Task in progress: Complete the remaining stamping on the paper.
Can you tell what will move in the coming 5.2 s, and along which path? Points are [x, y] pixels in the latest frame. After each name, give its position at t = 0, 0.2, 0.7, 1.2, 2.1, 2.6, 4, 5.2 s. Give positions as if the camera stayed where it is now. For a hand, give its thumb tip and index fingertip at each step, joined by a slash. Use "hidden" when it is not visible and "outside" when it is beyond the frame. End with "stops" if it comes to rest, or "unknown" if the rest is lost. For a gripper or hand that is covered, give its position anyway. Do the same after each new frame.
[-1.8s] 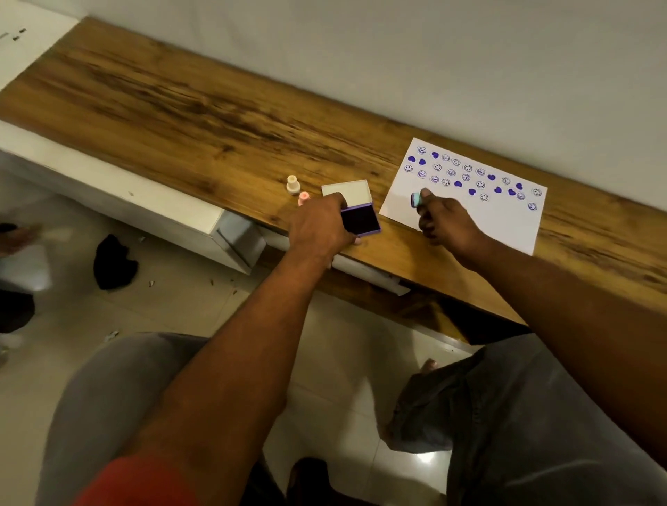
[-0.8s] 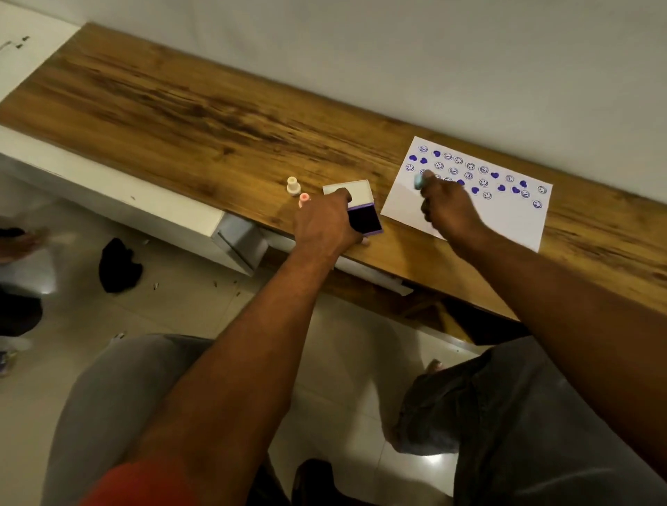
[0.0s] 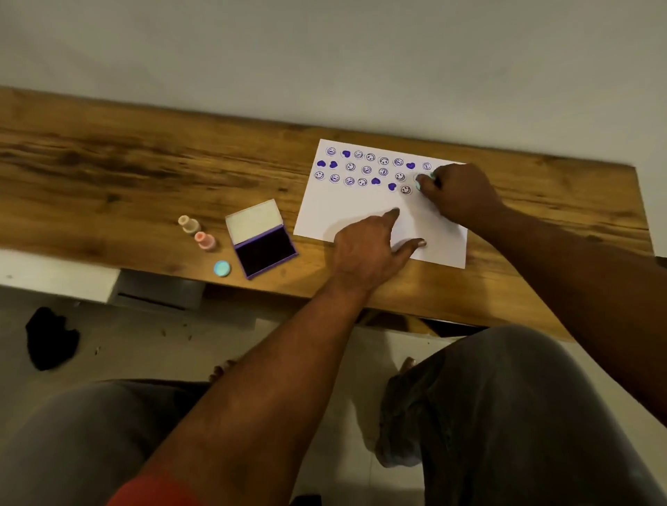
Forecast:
teal stamp: [423, 182] [431, 179] [438, 129] [421, 184] [484, 179] [478, 180] [203, 261] hidden
left hand: [419, 235]/[389, 201] [422, 235]/[390, 202] [423, 235]/[392, 203] [423, 233]/[390, 200] [422, 234]/[390, 201] [425, 234]/[393, 200] [215, 271]/[199, 256] [220, 271]/[205, 258]
right hand: [421, 174]/[444, 196] [421, 176]/[443, 193] [427, 131]/[444, 147] [416, 183]/[432, 185] [497, 175]/[464, 194] [489, 178]/[460, 195] [204, 266]/[209, 239] [221, 267]/[214, 242]

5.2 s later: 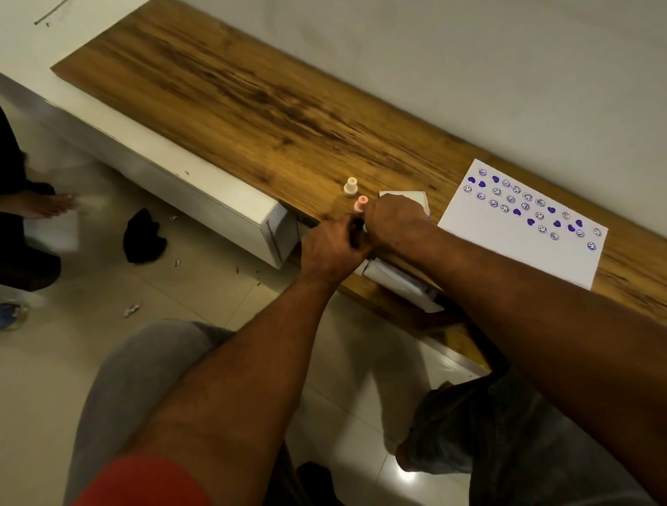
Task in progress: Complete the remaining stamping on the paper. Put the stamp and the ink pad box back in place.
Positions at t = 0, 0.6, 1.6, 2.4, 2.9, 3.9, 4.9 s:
teal stamp: hidden [370, 223] [350, 212] stops
purple ink pad box with white lid: [409, 200] [409, 200] [405, 222] [407, 227] [393, 229] [403, 233] [404, 234]
left hand: [375, 233]/[358, 219] [373, 231]/[358, 217] [406, 248]/[371, 224] [404, 244]/[374, 222] [398, 241]/[370, 218] [400, 245]/[376, 211] [402, 244]/[379, 210]
right hand: [373, 231]/[371, 208] [370, 223]/[378, 215] [397, 208]/[399, 179] [407, 206]/[403, 200] [398, 246]/[394, 224] [414, 250]/[428, 224] [417, 251]/[428, 232]

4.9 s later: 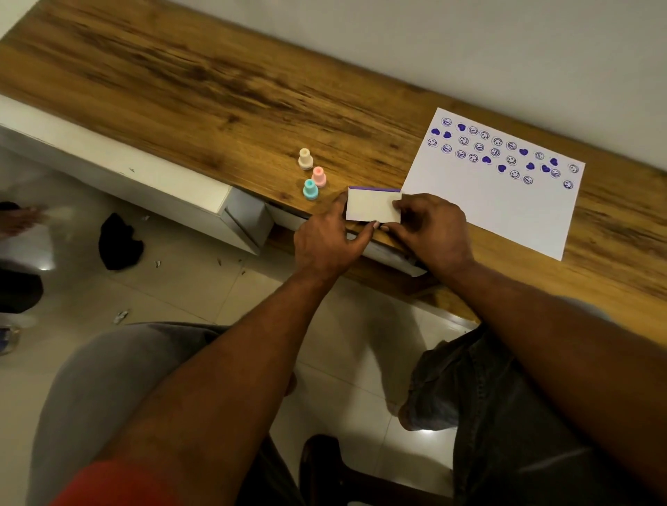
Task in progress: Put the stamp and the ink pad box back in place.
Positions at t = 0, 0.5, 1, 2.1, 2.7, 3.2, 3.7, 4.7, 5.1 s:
purple ink pad box with white lid: [373, 206] [384, 209] [381, 209] [370, 199] [346, 189] [368, 122] [389, 100] [365, 93] [365, 93]
cream stamp: [305, 159] [305, 159] [305, 159] [305, 159] [305, 159] [305, 159] [305, 159] [305, 159] [304, 126]
left hand: [371, 217]/[343, 183] [379, 219]/[348, 185] [377, 219]/[347, 186] [382, 209]/[339, 180] [334, 117]/[303, 108] [344, 80]/[317, 85] [336, 72]/[309, 79] [271, 132]/[254, 128] [267, 151]/[262, 140]
right hand: [388, 221]/[398, 199] [394, 226]/[405, 206] [392, 227]/[402, 207] [378, 216]/[393, 169] [340, 215]/[366, 162] [369, 158]/[379, 100] [392, 135]/[406, 80] [313, 152]/[299, 133] [303, 131]/[300, 121]

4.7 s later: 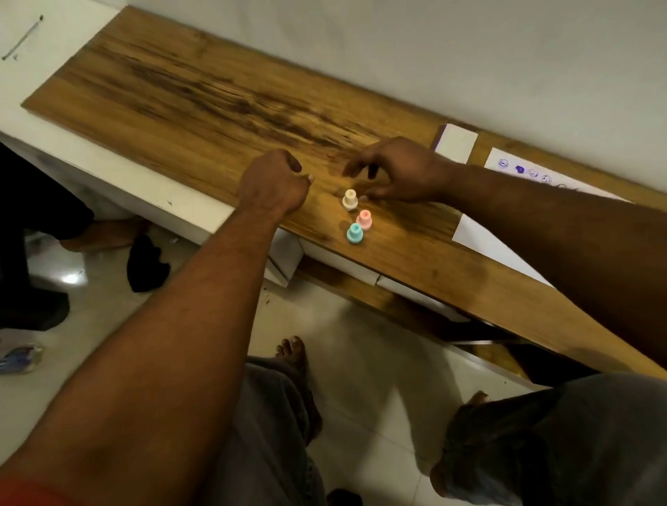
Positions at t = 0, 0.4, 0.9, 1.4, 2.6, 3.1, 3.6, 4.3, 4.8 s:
teal stamp: [355, 233] [355, 233] [355, 233] [355, 233] [355, 233] [355, 233] [355, 233] [364, 203] [412, 150]
cream stamp: [350, 199] [349, 166] [429, 114] [430, 114] hidden [432, 116] stops
pink stamp: [364, 219] [364, 219] [364, 219] [364, 219] [390, 149] [423, 133] stops
left hand: [314, 171]/[296, 165] [308, 189]/[303, 177] [318, 185]/[309, 175] [320, 187]/[311, 177] [328, 182]/[318, 172] [330, 180]/[321, 175] [331, 178]/[319, 173] [337, 178]/[326, 172] [338, 177]/[325, 172]
right hand: [359, 195]/[344, 173] [348, 170]/[344, 160] [425, 123]/[435, 113] [422, 126]/[441, 103] [382, 154]/[390, 141] [418, 141]/[428, 132] [417, 122]/[438, 116] [361, 209]/[359, 194] [406, 152]/[414, 138]

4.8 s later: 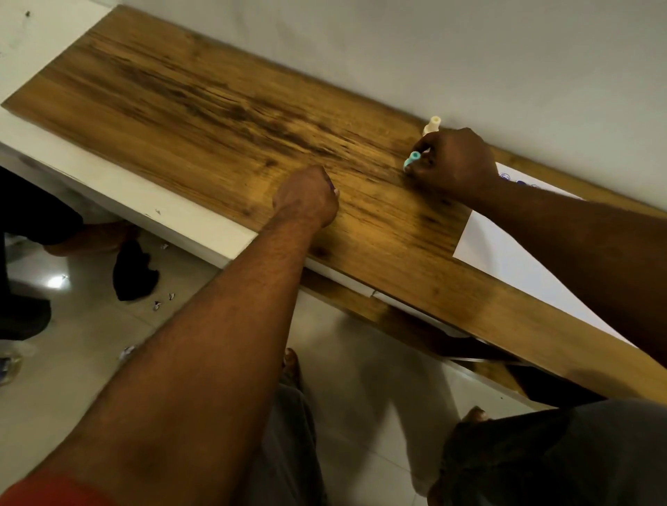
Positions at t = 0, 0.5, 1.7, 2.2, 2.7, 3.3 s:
left hand: [336, 187]/[322, 181] [336, 187]/[323, 181] [467, 277]/[461, 250] [461, 278]/[448, 250] [461, 277]/[447, 254] [466, 277]/[458, 241]
right hand: [407, 163]/[415, 149] [410, 151]/[423, 138] outside outside outside [666, 258]/outside

